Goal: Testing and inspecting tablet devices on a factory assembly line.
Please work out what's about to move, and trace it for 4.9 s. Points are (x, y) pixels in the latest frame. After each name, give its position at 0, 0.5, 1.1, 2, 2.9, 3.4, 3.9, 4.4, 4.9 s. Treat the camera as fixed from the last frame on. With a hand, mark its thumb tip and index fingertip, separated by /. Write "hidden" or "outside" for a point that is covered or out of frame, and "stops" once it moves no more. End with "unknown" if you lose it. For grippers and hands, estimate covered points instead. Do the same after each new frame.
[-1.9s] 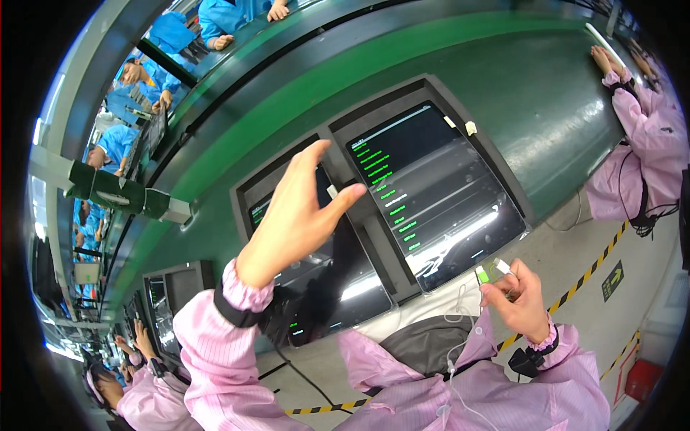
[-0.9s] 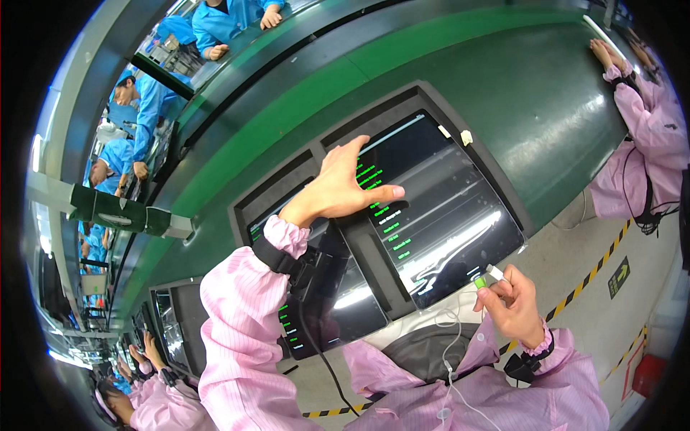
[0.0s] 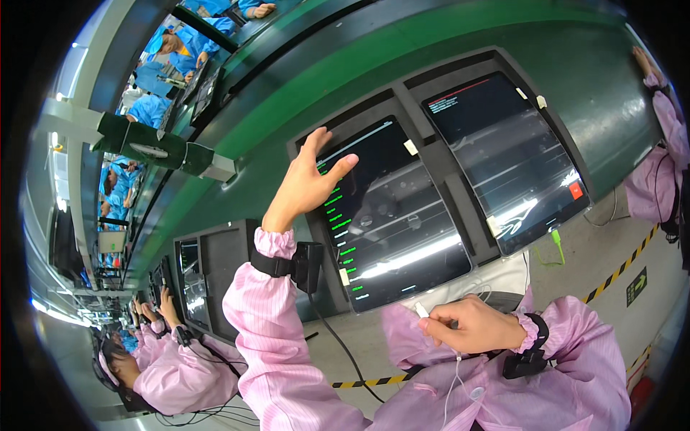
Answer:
left hand: (352, 159)/(322, 128) (347, 166)/(326, 139) (360, 213)/(337, 143) (362, 284)/(320, 239) (339, 239)/(316, 211) (336, 237)/(317, 214) (339, 241)/(317, 216) (338, 244)/(317, 215) (347, 239)/(319, 214)
right hand: (425, 327)/(443, 335) (419, 316)/(430, 326) (423, 320)/(431, 324) (455, 342)/(433, 335) (451, 313)/(446, 297) (424, 325)/(427, 316) (422, 321)/(428, 320) stops

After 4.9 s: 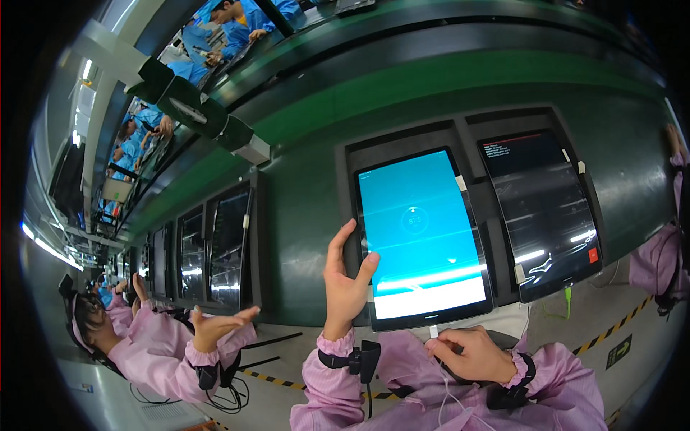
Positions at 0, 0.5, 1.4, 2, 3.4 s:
green cable with plug: (568, 293) (568, 293) (568, 293) (559, 325) (421, 266)
white earphone cable with plug: (433, 332) (433, 332) (606, 289) (573, 325) (442, 250)
left hand: (376, 255)/(353, 223) (390, 316)/(352, 251) (504, 309)/(503, 255) (550, 298)/(556, 250) (332, 252)/(307, 239)
right hand: (431, 349)/(433, 351) (430, 347)/(432, 347) (589, 295)/(590, 306) (566, 320)/(574, 329) (434, 256)/(450, 271)

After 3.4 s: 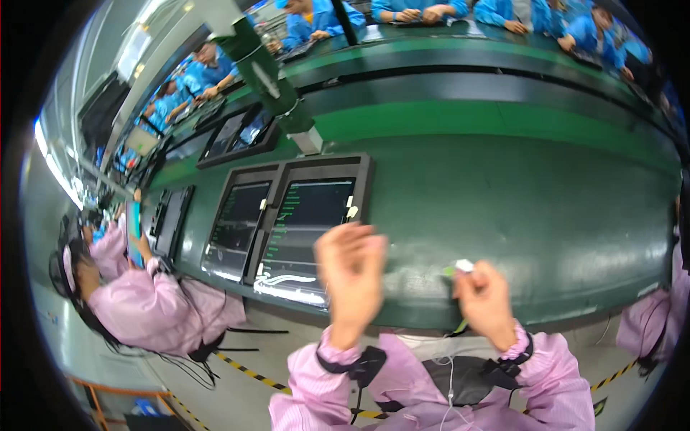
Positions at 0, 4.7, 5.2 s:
green cable with plug: (450, 273) (522, 207) (521, 208)
white earphone cable with plug: (465, 266) (519, 199) (518, 200)
right hand: (457, 271)/(467, 286) (521, 204)/(531, 217) (522, 208)/(528, 215)

